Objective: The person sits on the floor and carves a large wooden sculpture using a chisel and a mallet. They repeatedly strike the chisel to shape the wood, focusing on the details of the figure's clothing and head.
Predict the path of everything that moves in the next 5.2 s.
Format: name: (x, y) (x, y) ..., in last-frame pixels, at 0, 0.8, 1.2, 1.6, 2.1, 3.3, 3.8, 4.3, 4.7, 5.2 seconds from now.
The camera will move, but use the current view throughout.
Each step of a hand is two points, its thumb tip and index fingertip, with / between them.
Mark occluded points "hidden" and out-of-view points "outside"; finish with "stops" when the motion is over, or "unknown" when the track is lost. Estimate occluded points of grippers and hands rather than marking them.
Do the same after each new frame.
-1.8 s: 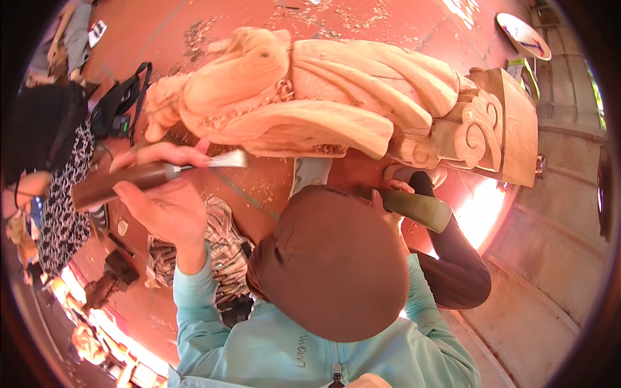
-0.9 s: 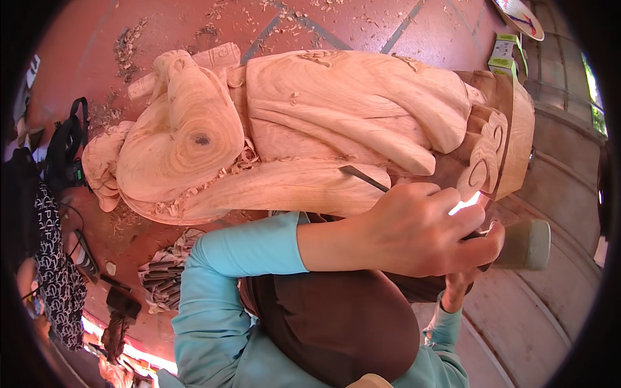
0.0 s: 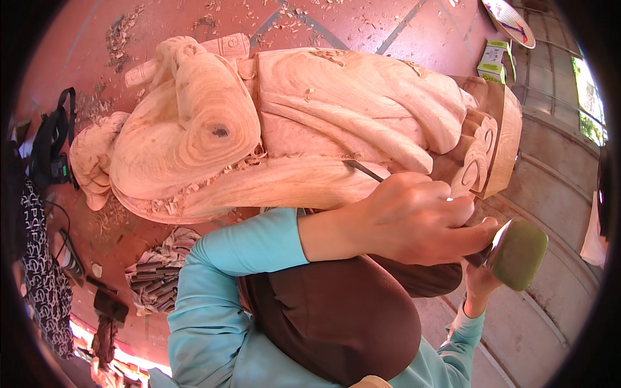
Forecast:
wide-bladed chisel with brown wooden handle: (422, 208) (423, 211) (420, 205) (417, 205) (414, 215) (419, 211) (416, 217) (351, 112) (358, 127) (339, 129)
long green club mallet: (509, 253) (521, 276) (506, 261) (524, 284) (528, 284) (528, 296) (498, 262) (536, 171) (522, 138) (540, 102)
left hand: (461, 238)/(483, 228) (463, 228)/(485, 235) (458, 242)/(483, 224) (450, 243)/(463, 232) (452, 241)/(468, 249) (454, 234)/(464, 238) (455, 241)/(465, 230) (368, 3)/(348, 12) (391, 31)/(352, 81) (362, 36)/(323, 89)
right hand: (482, 240)/(502, 232) (488, 242)/(502, 240) (499, 239)/(506, 232) (504, 236)/(504, 235) (492, 238)/(503, 241) (491, 236)/(516, 233) (482, 231)/(493, 224) (491, 200)/(512, 186) (502, 195)/(539, 154) (521, 153)/(552, 87)

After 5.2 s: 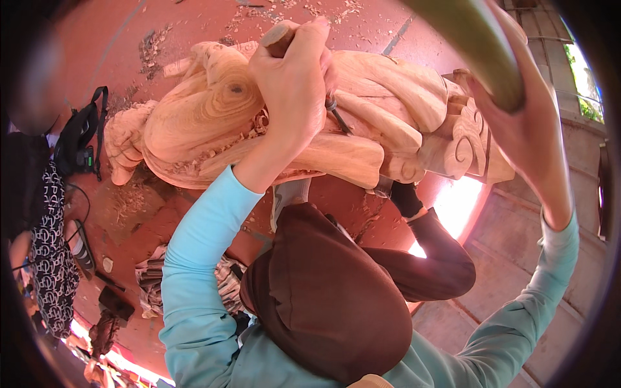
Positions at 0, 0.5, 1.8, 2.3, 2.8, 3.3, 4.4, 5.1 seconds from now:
wide-bladed chisel with brown wooden handle: (314, 83) (323, 83) (319, 95) (294, 102) (338, 70) (356, 73) (352, 65) (340, 68)
long green club mallet: (466, 29) (441, 9) (407, 12) (371, 4) (458, 77) (491, 80) (490, 69) (474, 67)
left hand: (320, 22)/(299, 56) (341, 17)/(314, 44) (321, 25)/(302, 66) (301, 33)/(286, 73) (346, 6)/(337, 26) (386, 22)/(364, 43) (379, 11)/(354, 30) (369, 8)/(343, 30)
right hand: (473, 81)/(467, 12) (481, 50)/outside (508, 77)/outside (500, 52)/outside (488, 139)/(498, 74) (493, 123)/(507, 72) (499, 111)/(484, 40) (489, 114)/(490, 45)

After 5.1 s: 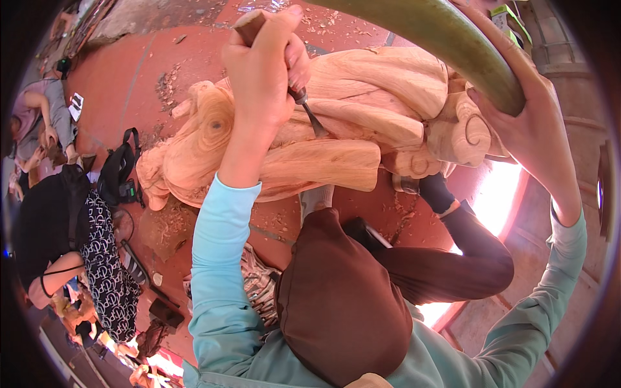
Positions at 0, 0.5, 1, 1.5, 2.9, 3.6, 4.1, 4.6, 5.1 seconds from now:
wide-bladed chisel with brown wooden handle: (290, 82) (311, 82) (344, 81) (308, 78) (240, 307) hidden hidden hidden hidden
long green club mallet: (437, 29) (453, 23) (458, 18) (447, 40) (521, 93) (520, 77) (522, 81) (521, 81) (519, 72)
left hand: (298, 13)/(278, 47) (338, 24)/(324, 52) (399, 47)/(378, 65) (332, 17)/(310, 45) (241, 299)/(232, 302) (262, 303)/(270, 313) (275, 295)/(279, 301) (284, 294)/(289, 301) (278, 300)/(281, 301)
right hand: (477, 81)/outside (475, 65)/outside (482, 68)/outside (492, 90)/(486, 30) (528, 120)/(516, 85) (523, 119)/(511, 83) (524, 124)/(512, 86) (523, 120)/(512, 89) (522, 109)/(509, 80)

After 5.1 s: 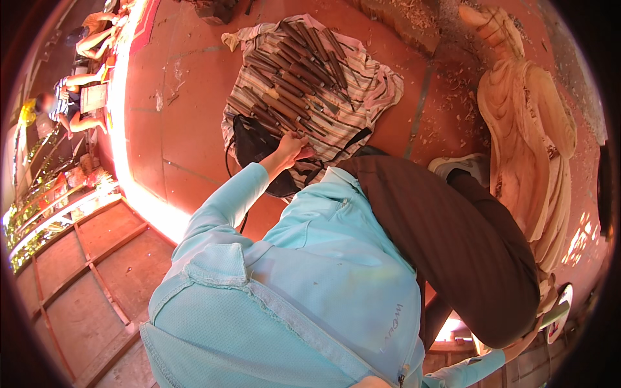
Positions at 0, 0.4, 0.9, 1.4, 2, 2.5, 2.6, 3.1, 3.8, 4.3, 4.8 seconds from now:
narrow-bladed chisel with brown wooden handle: (297, 149) (325, 74) (590, 157) (575, 171) (574, 178) (574, 183) (574, 186) (575, 174) (573, 177) (574, 178) (573, 169)
long green club mallet: (547, 319) (540, 323) (527, 328) (528, 327) hidden hidden hidden hidden hidden hidden (599, 227)
left hand: (307, 136)/(304, 139) (364, 99)/(356, 84) (597, 150)/(596, 137) (581, 178)/(581, 154) (580, 180)/(584, 157) (580, 189)/(586, 165) (580, 192)/(587, 170) (580, 180)/(585, 158) (577, 182)/(583, 161) (578, 185)/(584, 164) (577, 176)/(581, 150)

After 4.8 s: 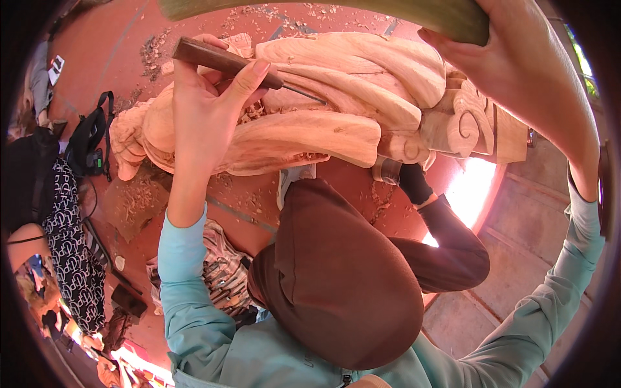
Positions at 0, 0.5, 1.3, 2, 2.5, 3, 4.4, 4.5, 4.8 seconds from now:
narrow-bladed chisel with brown wooden handle: (254, 74) (260, 73) (261, 60) (276, 54) (281, 53) (282, 51) (288, 53) (291, 52) (352, 49)
long green club mallet: (359, 4) (385, 3) hidden hidden hidden hidden (481, 33) (483, 34) (487, 37)
left hand: (263, 65)/(225, 45) (272, 64)/(236, 46) (282, 47)/(242, 28) (288, 43)/(247, 18) (299, 42)/(260, 19) (300, 42)/(269, 12) (304, 44)/(275, 18) (306, 42)/(280, 15) (363, 62)/(355, 24)
right hand: (469, 5)/outside (455, 1)/outside outside outside outside outside (487, 72)/outside (487, 73)/(472, 3) (499, 96)/(499, 42)

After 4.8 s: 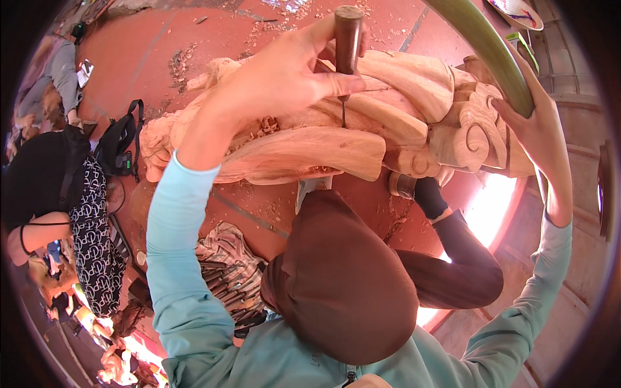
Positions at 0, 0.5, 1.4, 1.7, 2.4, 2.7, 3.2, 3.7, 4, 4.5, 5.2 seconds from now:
narrow-bladed chisel with brown wooden handle: (345, 70) (289, 72) (286, 96) (279, 118) (290, 131) (231, 149) (180, 223) (300, 183) (341, 170) (338, 180) (355, 191)
long green club mallet: (485, 44) (528, 126) (527, 123) (526, 124) (528, 126) (528, 127) (529, 127) (526, 128) (526, 127) (528, 130) (530, 149)
left hand: (356, 81)/(348, 46) (293, 54)/(272, 33) (286, 96)/(262, 73) (289, 128)/(257, 104) (284, 135)/(244, 114) (230, 148)/(188, 148) (199, 195)/(192, 184) (401, 199)/(403, 167) (378, 195)/(373, 169) (366, 203)/(376, 180) (372, 209)/(383, 193)
right hand: (502, 104)/(499, 47) (519, 122)/(523, 97) (521, 115)/(523, 98) (520, 114)/(524, 95) (522, 114)/(526, 93) (519, 114)/(523, 96) (525, 113)/(527, 101) (522, 112)/(523, 97) (521, 118)/(522, 104) (522, 113)/(525, 96) (501, 117)/(507, 96)

